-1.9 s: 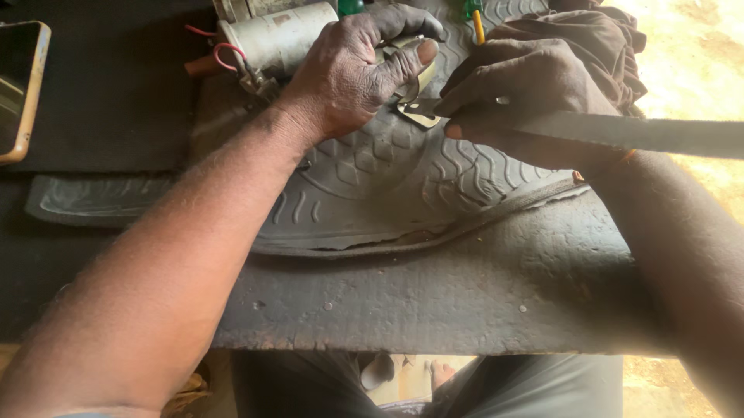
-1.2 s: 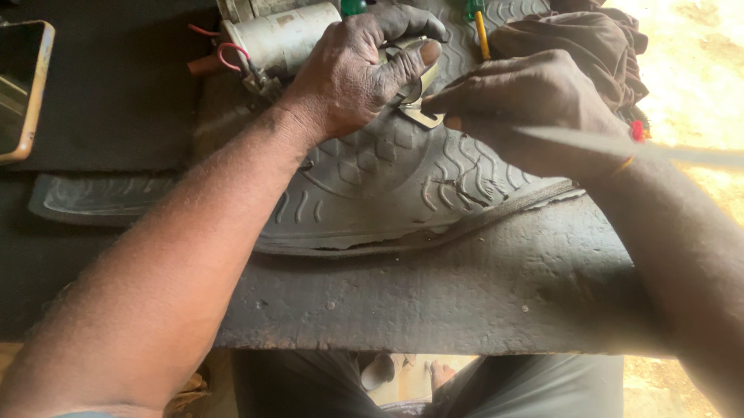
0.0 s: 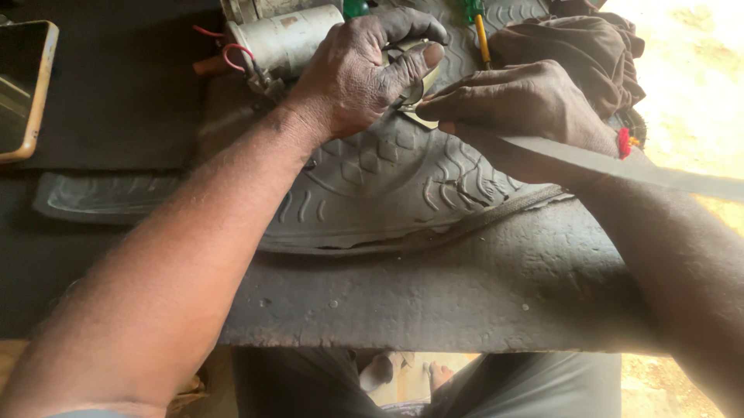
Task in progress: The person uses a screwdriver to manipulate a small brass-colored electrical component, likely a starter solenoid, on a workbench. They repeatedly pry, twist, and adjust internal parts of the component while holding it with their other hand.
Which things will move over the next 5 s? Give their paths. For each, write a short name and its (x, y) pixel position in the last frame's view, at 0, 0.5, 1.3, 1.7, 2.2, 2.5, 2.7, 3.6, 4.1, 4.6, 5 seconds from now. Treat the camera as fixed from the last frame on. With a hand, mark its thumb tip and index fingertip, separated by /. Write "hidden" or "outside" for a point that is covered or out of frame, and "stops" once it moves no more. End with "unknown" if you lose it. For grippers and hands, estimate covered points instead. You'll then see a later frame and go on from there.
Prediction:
brass ring clamp bracket: (421, 81) (420, 83) (419, 84) (417, 88) (416, 73) (415, 75) (415, 73) (396, 53) (431, 68) (418, 63) (416, 64)
hacksaw blade: (604, 166) (610, 170) (613, 158) (591, 58) (570, 36) (513, 115) (523, 31) (471, 24) (446, 95) stops
left hand: (443, 57)/(436, 35) (440, 58)/(433, 37) (445, 56)/(438, 35) (443, 55)/(437, 38) (447, 92)/(430, 39) (443, 91)/(431, 37) (439, 91)/(429, 39) (421, 58)/(399, 32) (444, 90)/(417, 59) (433, 80)/(414, 25) (433, 75)/(409, 51)
right hand: (442, 130)/(424, 113) (445, 132)/(421, 117) (442, 136)/(426, 114) (475, 90)/(470, 99) (498, 75)/(480, 86) (507, 30)/(508, 85) (489, 35)/(516, 97) (500, 76)/(501, 59) (450, 81)/(464, 81) (447, 67)/(454, 66) (498, 32)/(504, 55)

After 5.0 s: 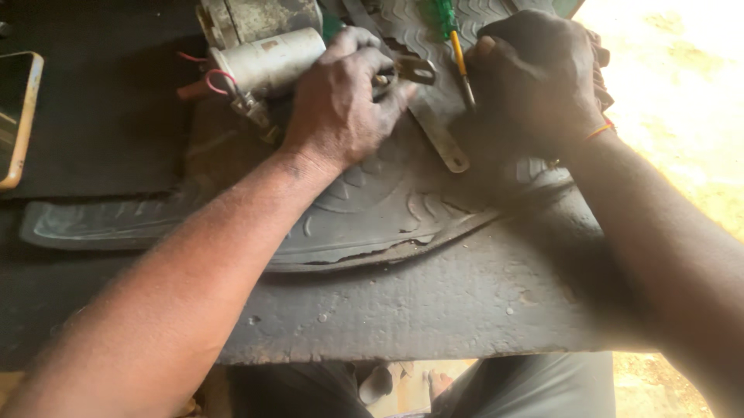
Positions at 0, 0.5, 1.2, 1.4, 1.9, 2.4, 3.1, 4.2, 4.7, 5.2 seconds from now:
brass ring clamp bracket: (399, 75) (398, 90) (395, 91) (397, 92) (394, 79) (396, 95) (395, 84) (393, 62) stops
green and yellow screwdriver: (457, 49) (457, 49) (457, 49) (457, 49) (473, 24) (475, 22) (480, 19) (515, 77) (516, 71) (520, 70)
left hand: (415, 86)/(391, 63) (407, 117)/(390, 75) (410, 114)/(390, 73) (405, 124)/(390, 66) (406, 115)/(388, 60) (395, 117)/(391, 70) (404, 107)/(385, 77) (398, 77)/(383, 55) stops
right hand: (476, 42)/(484, 63) (475, 74)/(475, 52) (467, 80)/(459, 76) (452, 83)/(461, 71) (492, 56)/(475, 56) (480, 63)/(507, 35) (481, 37)/(475, 43) (543, 93)/(540, 91) (538, 95)/(541, 64) (541, 87)/(546, 70)

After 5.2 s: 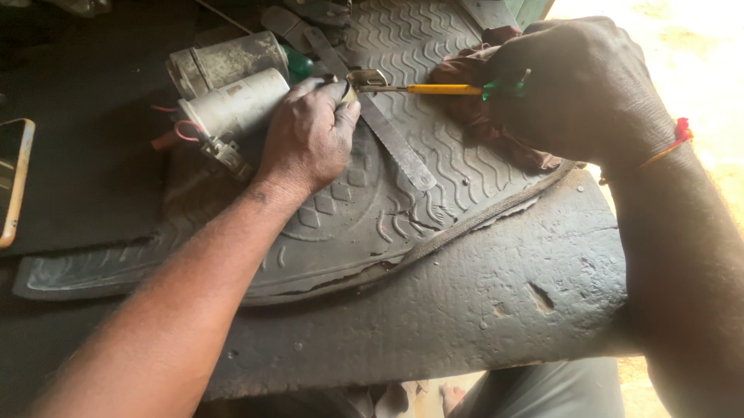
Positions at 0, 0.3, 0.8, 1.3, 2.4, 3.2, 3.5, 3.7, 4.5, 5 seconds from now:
brass ring clamp bracket: (353, 86) (352, 88) (354, 88) (350, 89) (377, 79) (389, 134) (401, 150) (406, 152) (384, 131) (388, 114)
green and yellow screwdriver: (453, 89) (452, 89) (449, 95) (444, 104) (424, 74) (422, 94) (427, 93) (431, 90) (447, 71) (459, 77)
left hand: (356, 102)/(349, 101) (357, 103)/(350, 100) (359, 104)/(351, 98) (354, 109)/(351, 93) (397, 139)/(396, 98) (347, 105)/(374, 99) (367, 128)/(387, 114) (374, 133)/(388, 118) (383, 139)/(395, 104) (363, 126)/(351, 108)
right hand: (490, 97)/(493, 80) (491, 99)/(483, 71) (483, 106)/(458, 69) (453, 129)/(426, 79) (409, 96)/(407, 102) (415, 126)/(423, 126) (419, 129)/(433, 128) (421, 130)/(437, 116) (431, 100)/(419, 94) (426, 109)/(424, 93)

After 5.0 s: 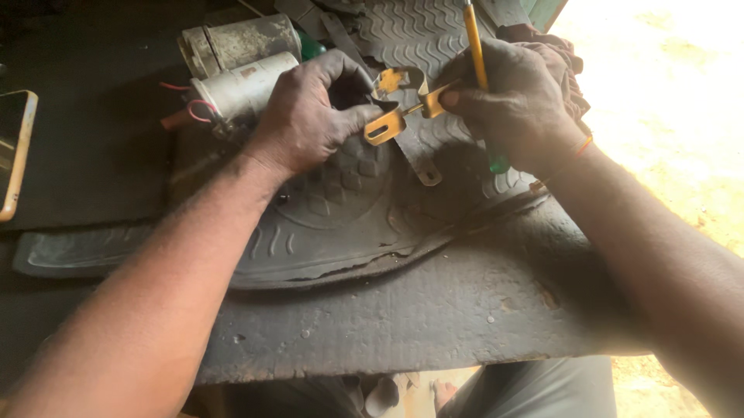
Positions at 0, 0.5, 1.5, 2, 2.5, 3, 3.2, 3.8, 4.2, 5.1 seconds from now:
brass ring clamp bracket: (403, 102) (403, 66) (412, 72) (408, 69) (403, 58) (408, 87) (414, 82) (394, 94) (396, 94) (384, 107)
green and yellow screwdriver: (479, 67) (480, 64) (455, 71) (456, 75) (459, 69) (467, 56) (479, 50) (452, 71) (451, 69) (448, 77)
left hand: (376, 113)/(365, 94) (383, 84)/(387, 104) (396, 104)/(386, 96) (380, 103)/(387, 102) (381, 91)/(388, 57) (370, 124)/(382, 78) (393, 110)/(388, 79) (384, 100)/(376, 82) (388, 108)/(376, 82) (358, 84)/(376, 72)
right hand: (444, 98)/(442, 82) (444, 95)/(444, 81) (433, 101)/(428, 103) (422, 104)/(428, 103) (421, 100)/(419, 84) (443, 78)/(437, 86) (461, 63)/(445, 71) (440, 85)/(428, 94) (436, 82)/(424, 91) (424, 127)/(419, 96)

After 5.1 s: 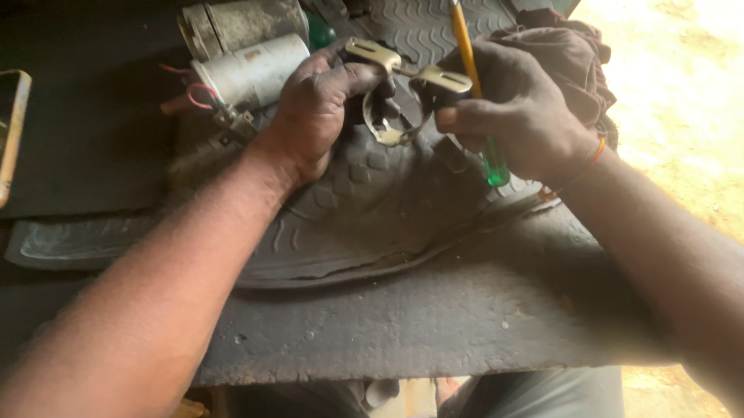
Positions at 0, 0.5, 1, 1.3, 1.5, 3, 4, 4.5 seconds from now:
brass ring clamp bracket: (398, 95) (400, 98) (390, 74) (363, 72) (365, 75) (372, 96) stops
green and yellow screwdriver: (468, 64) (455, 56) (454, 51) (478, 51) (500, 18) (500, 147) (494, 143) (495, 142)
left hand: (371, 70)/(389, 57) (380, 66)/(389, 67) (366, 50)/(370, 49) (340, 37)/(354, 55) (345, 36)/(352, 53) (366, 62)/(361, 77) (355, 64)/(361, 85) (357, 61)/(362, 81)
right hand: (440, 117)/(436, 84) (432, 82)/(439, 97) (444, 85)/(445, 95) (491, 109)/(475, 45) (521, 91)/(515, 42) (540, 178)/(529, 161) (535, 180)/(526, 153) (534, 178)/(528, 156)

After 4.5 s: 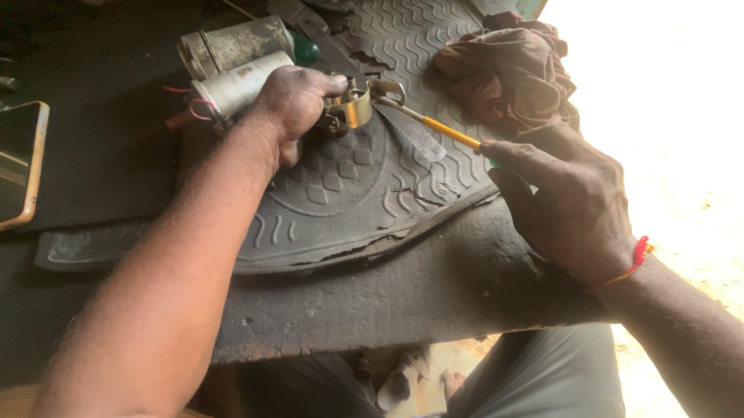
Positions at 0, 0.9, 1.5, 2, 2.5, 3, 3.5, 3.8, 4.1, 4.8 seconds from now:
green and yellow screwdriver: (458, 136) (460, 139) (462, 147) (459, 148) (459, 148) (461, 150) (460, 150) (462, 149) (462, 151) (456, 151)
left hand: (341, 78)/(348, 95) (346, 82)/(347, 95) (349, 85)/(351, 102) (352, 86)/(354, 104) (350, 86)/(355, 102) (350, 87)/(355, 102) (352, 87)/(356, 101) (351, 87)/(356, 100) (352, 87)/(359, 96) (347, 55)/(351, 82)
right hand: (494, 165)/(486, 145) (497, 167)/(490, 143) (495, 172)/(501, 142) (497, 166)/(491, 153) (491, 172)/(494, 159) (495, 170)/(501, 153) (491, 172)/(498, 148) (491, 173)/(497, 160) (491, 172)/(497, 150) (489, 166)/(496, 167)

